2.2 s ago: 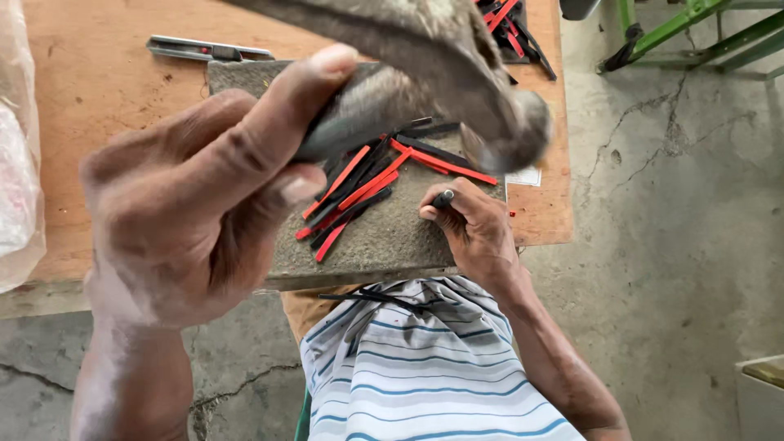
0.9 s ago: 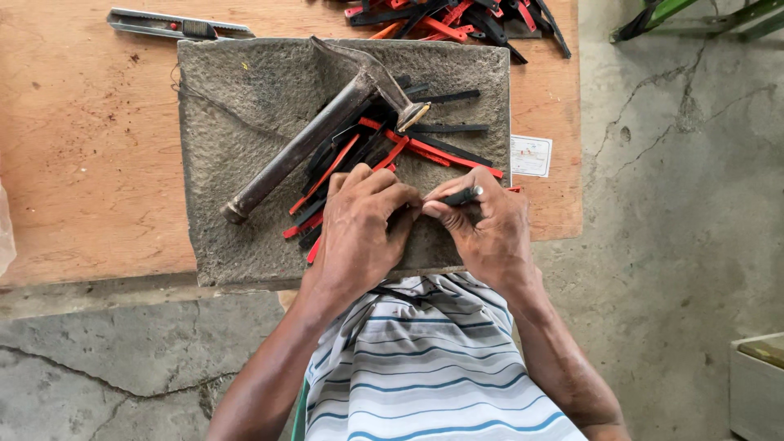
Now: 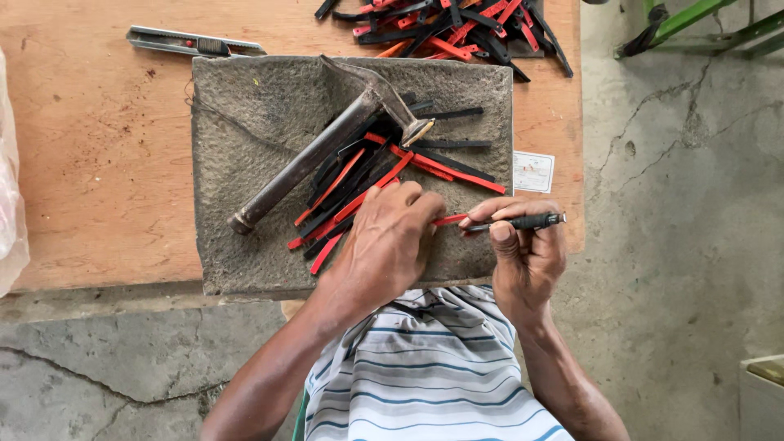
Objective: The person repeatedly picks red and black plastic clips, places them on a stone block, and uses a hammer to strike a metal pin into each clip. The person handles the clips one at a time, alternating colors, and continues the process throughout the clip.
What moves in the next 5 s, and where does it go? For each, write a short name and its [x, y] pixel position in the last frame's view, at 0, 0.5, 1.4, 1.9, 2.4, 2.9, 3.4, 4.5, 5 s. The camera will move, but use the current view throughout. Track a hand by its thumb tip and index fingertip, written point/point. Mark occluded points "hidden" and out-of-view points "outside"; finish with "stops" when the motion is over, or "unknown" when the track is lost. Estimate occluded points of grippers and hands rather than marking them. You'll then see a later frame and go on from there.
black-handled metal punch: [517, 223] [520, 231] [511, 225] [508, 223] [545, 224] [504, 211] [493, 210] [458, 212] [446, 209]
red plastic strip: [446, 220] [473, 84] [451, 51] stops
red plastic strip: [454, 173] [454, 173] [474, 183] [462, 179] [468, 203] [446, 217] [444, 218] [427, 217] [462, 226]
left hand: [424, 237]/[438, 215] [429, 123]/[418, 101] [457, 164]/[455, 138] [423, 162]/[429, 161] [446, 208]/[445, 200] [427, 224]/[427, 210] [437, 241]/[431, 208] [418, 244]/[399, 195] [302, 163]/[289, 144]
right hand: [496, 230]/[502, 218] [503, 233]/[509, 219] [493, 228]/[497, 216] [486, 225]/[492, 215] [523, 230]/[531, 214] [479, 216]/[487, 206] [468, 216]/[475, 202] [434, 217]/[440, 208] [421, 222]/[427, 209]

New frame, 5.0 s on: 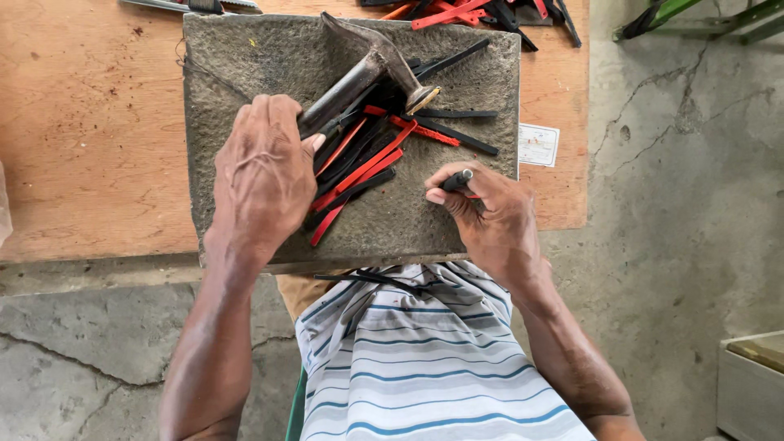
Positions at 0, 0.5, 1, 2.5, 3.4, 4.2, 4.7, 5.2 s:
metal hammer: [336, 100] [360, 135] [412, 140] [365, 91] stops
black-handled metal punch: [454, 181] [445, 182] [449, 181] [469, 184] [451, 197] [586, 156] [495, 176] [480, 175]
red plastic strip: [472, 197] [517, 196] [518, 198] [484, 195] [475, 207] [482, 191] [453, 189] [444, 188]
left hand: [306, 136]/[294, 115] [298, 168]/[293, 141] [304, 162]/[353, 107] [434, 205]/[431, 192] [433, 204]/[435, 187] [466, 195]/[469, 182] [449, 197]/[443, 182] [428, 210]/[432, 193]
right hand: [429, 195]/[435, 182] [424, 193]/[426, 188] [426, 192]/[425, 189] [444, 193]/[452, 185] [442, 222]/[452, 204] [558, 164]/[570, 157] [470, 186]/[485, 171] [457, 183]/[470, 167]

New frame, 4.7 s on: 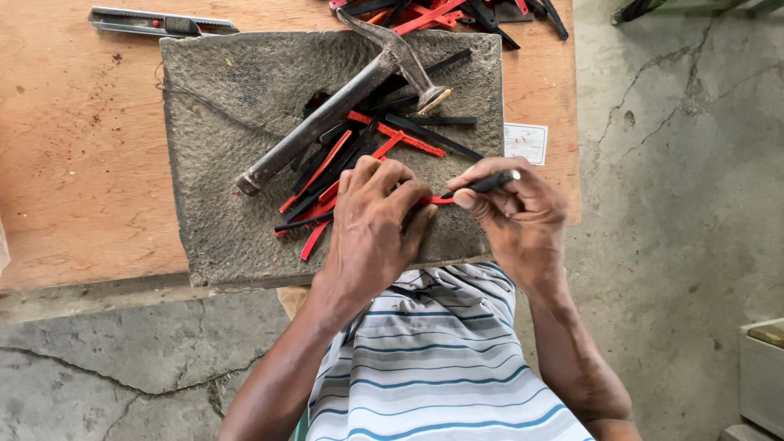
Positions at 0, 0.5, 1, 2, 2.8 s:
metal hammer: [339, 105] [339, 105] [339, 105] [336, 98] outside
black-handled metal punch: [483, 184] [467, 183] [462, 186] [442, 193] [434, 190]
red plastic strip: [440, 200] [430, 198] [426, 200] hidden [509, 192]
left hand: [435, 208]/[429, 193] [415, 222]/[418, 204] [415, 231]/[422, 208] [306, 122]/[298, 123] [219, 222]/[229, 135]
right hand: [457, 195]/[472, 180] [444, 192]/[456, 176] [438, 193]/[448, 178] [418, 204]/[424, 189] [416, 204]/[416, 196]

